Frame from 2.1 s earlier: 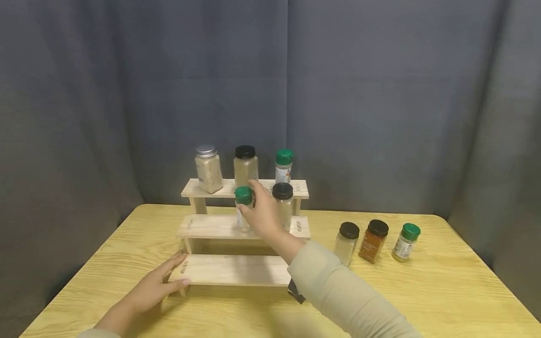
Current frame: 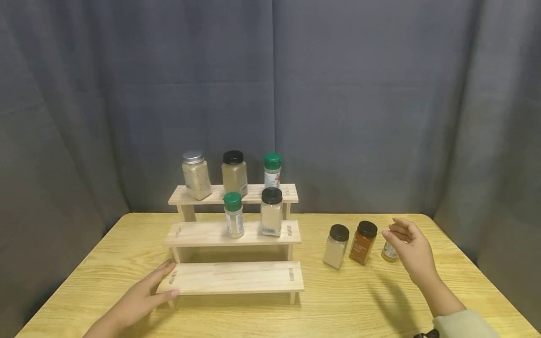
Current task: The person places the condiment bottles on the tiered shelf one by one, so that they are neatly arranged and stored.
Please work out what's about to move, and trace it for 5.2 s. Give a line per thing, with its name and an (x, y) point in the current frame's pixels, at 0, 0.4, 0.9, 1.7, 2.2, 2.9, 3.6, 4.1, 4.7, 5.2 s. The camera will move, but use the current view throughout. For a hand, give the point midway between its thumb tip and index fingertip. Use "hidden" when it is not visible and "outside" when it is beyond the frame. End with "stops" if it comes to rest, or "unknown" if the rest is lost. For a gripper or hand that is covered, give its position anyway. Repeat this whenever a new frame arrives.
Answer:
green-capped bottle of yellowish spice: (391, 247) (391, 247) (391, 247) (394, 242) (396, 243) (404, 238) (396, 234) (378, 233) (340, 236) (299, 239)
right hand: (383, 221) (401, 223) (397, 225) (391, 227) (394, 228) (401, 221) (396, 217) (376, 217) (340, 219) (301, 222)

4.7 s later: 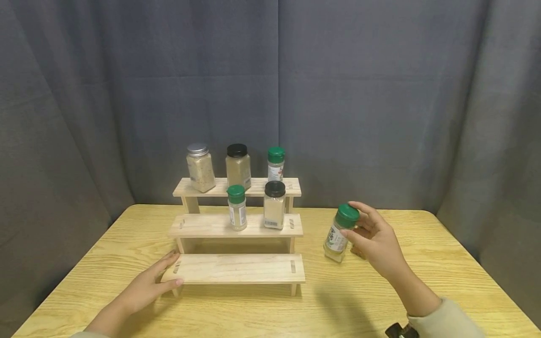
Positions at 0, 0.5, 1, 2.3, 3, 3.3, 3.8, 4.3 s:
green-capped bottle of yellowish spice: (341, 229) (301, 232) (264, 232) (209, 221) (200, 213) stops
right hand: (342, 214) (303, 216) (267, 215) (212, 206) (203, 199) (201, 197) (202, 195) (207, 194)

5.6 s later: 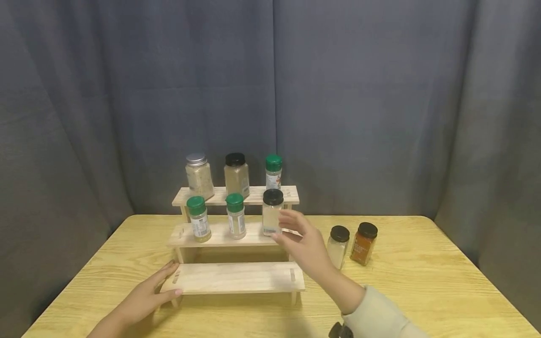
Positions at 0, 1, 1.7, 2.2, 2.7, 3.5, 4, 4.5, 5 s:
black-lidded jar of red spice: (363, 243) (363, 243) (363, 243) (363, 242) (362, 242) (378, 240) (373, 239) (355, 245) (322, 254)
right hand: (277, 220) (376, 223) (367, 226) (364, 227) (363, 227) (379, 226) (374, 226) (357, 230) (325, 238)

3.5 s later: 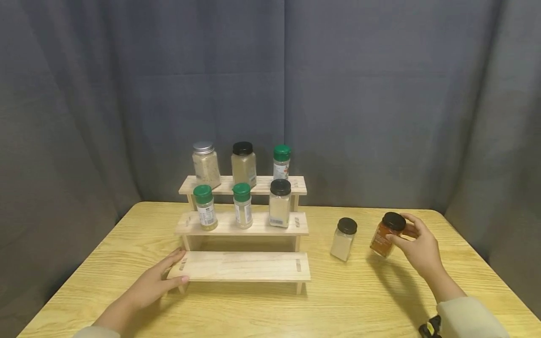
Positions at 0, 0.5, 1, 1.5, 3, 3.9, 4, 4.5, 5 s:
black-lidded jar of red spice: (387, 235) (382, 234) (363, 239) (329, 247) (276, 250) stops
right hand: (388, 220) (382, 220) (366, 223) (333, 231) (279, 235) (287, 231) (289, 230) (314, 227) (345, 225)

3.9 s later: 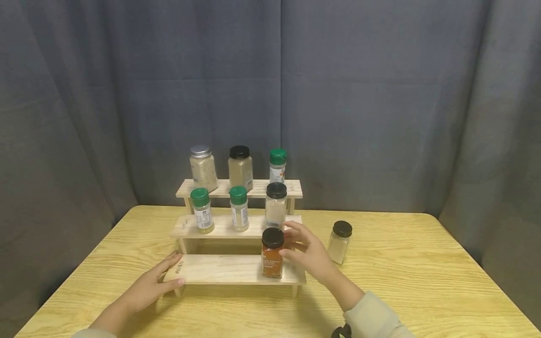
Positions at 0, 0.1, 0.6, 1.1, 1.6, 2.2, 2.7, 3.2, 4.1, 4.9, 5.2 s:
black-lidded jar of beige powder: (339, 242) (339, 242) (339, 242) (339, 242) (339, 242) (339, 242) (337, 240) (336, 240) (336, 246) (323, 260) (308, 271)
right hand: (283, 233) (285, 232) (310, 230) (340, 228) (348, 229) (342, 229) (340, 228) (339, 228) (340, 231) (327, 245) (314, 254)

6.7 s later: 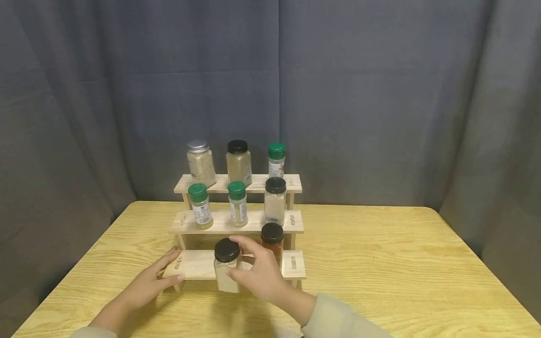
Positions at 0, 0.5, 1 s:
black-lidded jar of beige powder: (227, 265) (221, 255) (217, 249)
right hand: (232, 249) (225, 240) (222, 235)

